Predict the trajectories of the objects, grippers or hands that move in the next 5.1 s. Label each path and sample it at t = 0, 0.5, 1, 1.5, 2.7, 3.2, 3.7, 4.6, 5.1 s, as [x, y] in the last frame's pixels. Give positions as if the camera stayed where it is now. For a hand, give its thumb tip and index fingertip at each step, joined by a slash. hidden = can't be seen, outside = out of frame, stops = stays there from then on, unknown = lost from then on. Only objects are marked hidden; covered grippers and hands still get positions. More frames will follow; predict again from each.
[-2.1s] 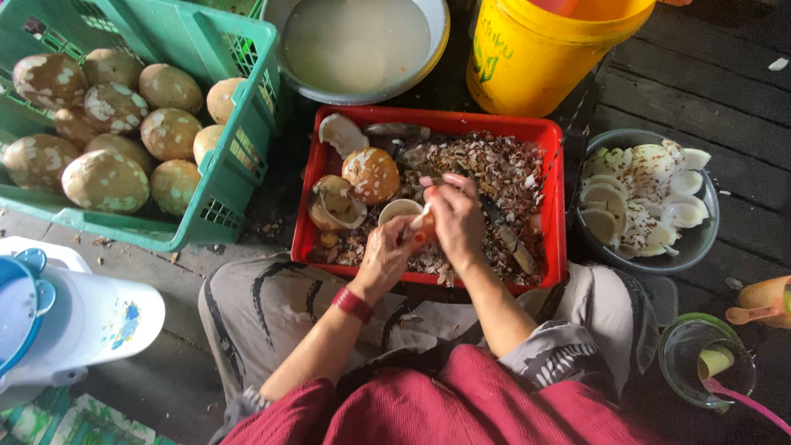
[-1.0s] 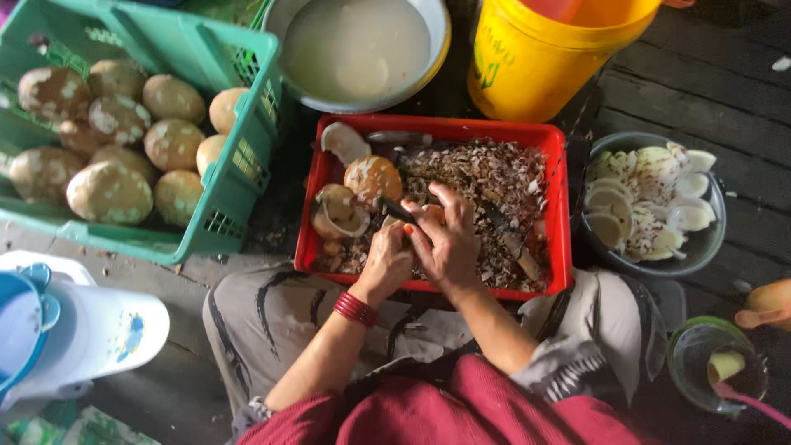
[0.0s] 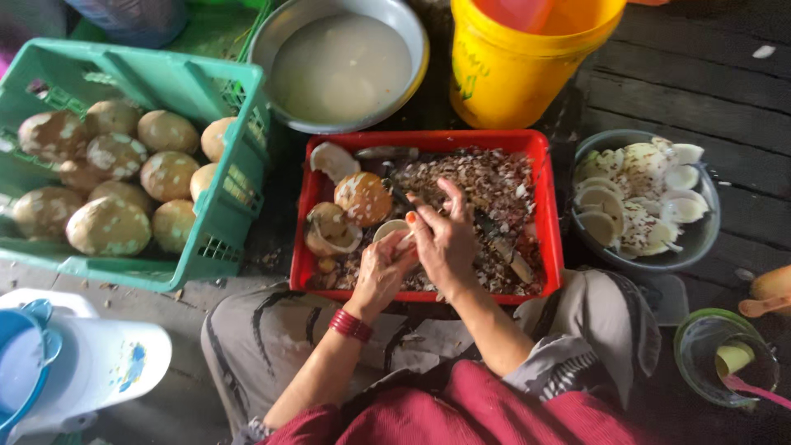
small piece of coconut flesh: [407, 239] [412, 239] [414, 228] [416, 227] [413, 243] [415, 243] [396, 226] [408, 242] [409, 232]
small dark-handled knife: [415, 205] [423, 204] [391, 217] [444, 190] [429, 204] [436, 203] [433, 226] [415, 221] [417, 216]
left hand: [417, 252]/[416, 234] [422, 254]/[420, 242] [416, 244]/[417, 234] [413, 242]/[417, 229] [418, 252]/[421, 237] [412, 253]/[417, 243] [413, 249]/[376, 184] [411, 248]/[417, 238] [409, 251]/[413, 239]
right hand: [407, 221]/[410, 203] [418, 215]/[423, 211] [409, 219]/[415, 207] [435, 204]/[433, 199] [421, 213]/[424, 210] [433, 216]/[427, 209] [419, 234]/[416, 221] [410, 232]/[412, 220] [414, 222]/[415, 219]

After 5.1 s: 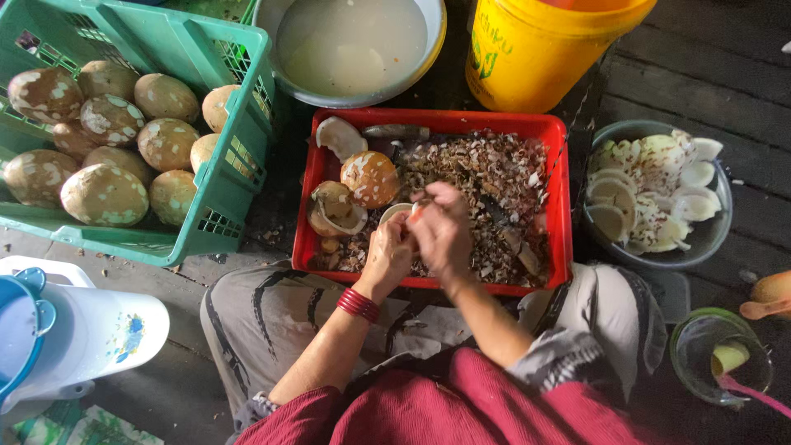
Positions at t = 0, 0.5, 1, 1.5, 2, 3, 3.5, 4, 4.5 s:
small dark-handled knife: [424, 200] [427, 187] [433, 190] [425, 192] [443, 184] [430, 195] [446, 179] [444, 175] [426, 190]
left hand: [413, 235]/[418, 224] [421, 236]/[418, 219] [412, 226]/[427, 230] [419, 240]/[416, 234] [420, 233]/[420, 220] [419, 227]/[413, 228] [421, 235]/[428, 225] [425, 232]/[423, 206] [412, 231]/[418, 216]
right hand: [420, 206]/[422, 203] [428, 202]/[430, 198] [426, 199]/[421, 207] [418, 208]/[420, 200] [432, 200]/[427, 190] [421, 207]/[427, 200] [436, 193]/[436, 192] [452, 182]/[437, 171] [416, 206]/[418, 194]

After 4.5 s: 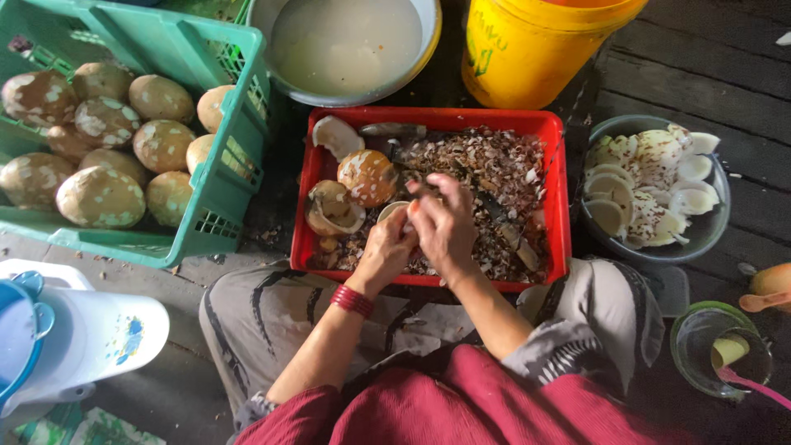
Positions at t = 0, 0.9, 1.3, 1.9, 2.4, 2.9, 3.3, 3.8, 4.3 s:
small piece of coconut flesh: [410, 219] [417, 213] [408, 219] [412, 220] [411, 204] [399, 201] [404, 196] [406, 191] [403, 202]
large wooden-handled knife: [509, 231] [509, 231] [509, 231] [509, 231] [509, 231] [492, 223] [496, 199] [432, 188] [418, 185]
left hand: [410, 229]/[416, 214] [422, 227]/[423, 217] [419, 235]/[420, 229] [422, 235]/[417, 224] [408, 223]/[415, 207] [390, 216]/[403, 199] [406, 214]/[411, 186] [401, 199]/[406, 179] [407, 208]/[412, 193]
right hand: [414, 204]/[416, 192] [422, 199]/[426, 210] [417, 207]/[419, 202] [424, 206]/[429, 204] [447, 197]/[449, 202] [488, 219]/[504, 192] [487, 198]/[488, 174] [421, 201]/[431, 156] [413, 204]/[427, 173]

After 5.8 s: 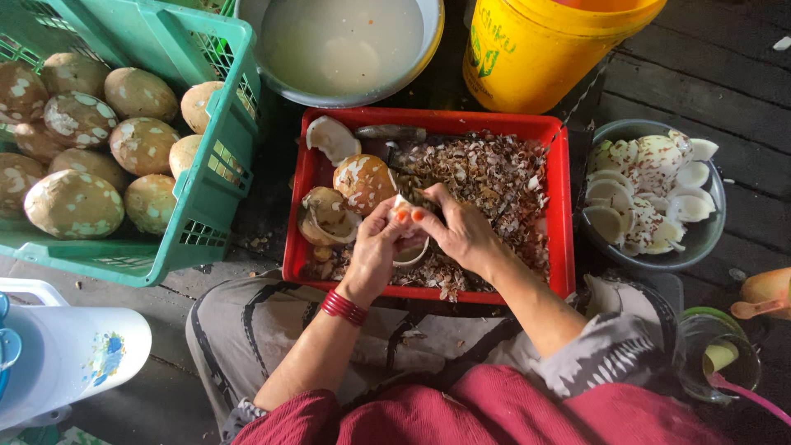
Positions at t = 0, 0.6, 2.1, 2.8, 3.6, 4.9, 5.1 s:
small piece of coconut flesh: [404, 210] [410, 198] [409, 221] [417, 215] [425, 218] [350, 74] [361, 73]
large wooden-handled knife: [426, 204] [442, 186] [428, 208] [429, 207] [462, 207] [480, 188] [472, 180]
left hand: [401, 213]/[409, 203] [394, 206]/[405, 189] [423, 224]/[415, 213] [439, 221]/[422, 208] [429, 227]/[425, 213] [357, 69]/[349, 45] [351, 88]/[332, 85]
right hand: [416, 209]/[425, 203] [446, 195]/[440, 182] [421, 215]/[424, 210] [435, 215]/[429, 186] [449, 191]/[446, 201] [468, 199]/[474, 182] [471, 200]/[475, 177]

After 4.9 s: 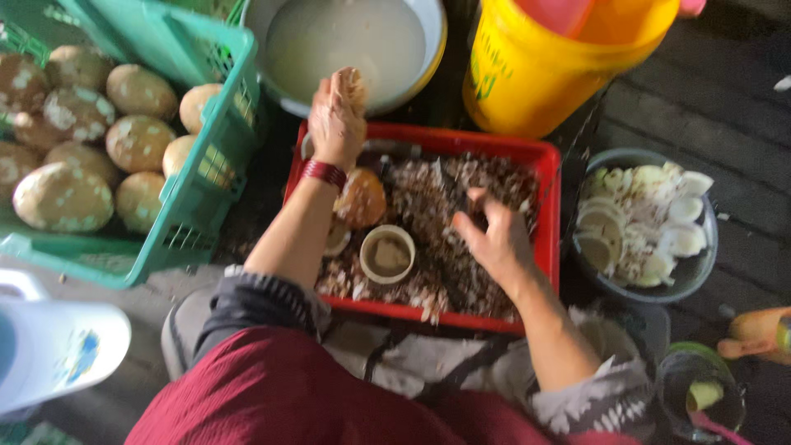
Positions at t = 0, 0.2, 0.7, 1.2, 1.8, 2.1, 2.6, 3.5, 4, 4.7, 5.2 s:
small piece of coconut flesh: [349, 89] [360, 88] [386, 87] [474, 211] [469, 234] [462, 240] [477, 235] stops
round brown shelled coconut: [360, 198] [360, 198] [360, 198] [360, 198] [362, 191] [365, 187] [388, 250] [393, 248] [400, 254] [399, 243] [401, 236]
large wooden-handled knife: [470, 210] [461, 204] [473, 209] [537, 191] [503, 224] [485, 242] [454, 272] [414, 275] [446, 254] [411, 266] [408, 243]
left hand: [357, 84]/[350, 60] [352, 100]/[334, 96] [386, 88]/[387, 98] [465, 216]/[466, 207] [385, 212]/[360, 154] [383, 214]/[355, 150] [411, 277]/[365, 216] [415, 285]/[386, 202] [417, 290]/[386, 212] [414, 287]/[390, 206] [421, 257]/[385, 202]
right hand: [459, 219]/[466, 203] [461, 220]/[468, 197] [451, 206]/[454, 198] [522, 211]/[532, 192] [474, 241]/[477, 213] [452, 225]/[459, 193] [424, 235]/[414, 222] [403, 282]/[411, 215] [426, 239]/[426, 206] [404, 278]/[417, 217] [402, 253]/[423, 213]

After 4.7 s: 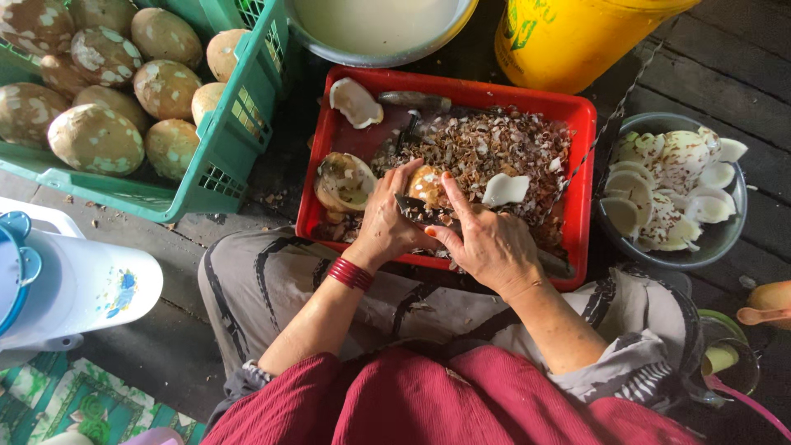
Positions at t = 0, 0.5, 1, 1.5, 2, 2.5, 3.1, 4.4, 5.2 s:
large wooden-handled knife: [439, 219] [434, 198] [472, 189] [463, 182] [462, 194] [452, 199] [456, 196] [434, 215] [437, 209]
left hand: [439, 242]/[418, 159] [446, 214]/[412, 156] [440, 238]/[408, 157] [443, 242]/[424, 162] [443, 237]/[412, 150] [442, 234]/[412, 160] stops
right hand: [431, 230]/[447, 169] [430, 207]/[451, 168] [453, 188]/[463, 149] [447, 173]/[461, 163] [449, 196]/[456, 176] [434, 200]/[452, 173] [439, 202]/[455, 165] [425, 225]/[457, 167] [433, 219]/[453, 167]

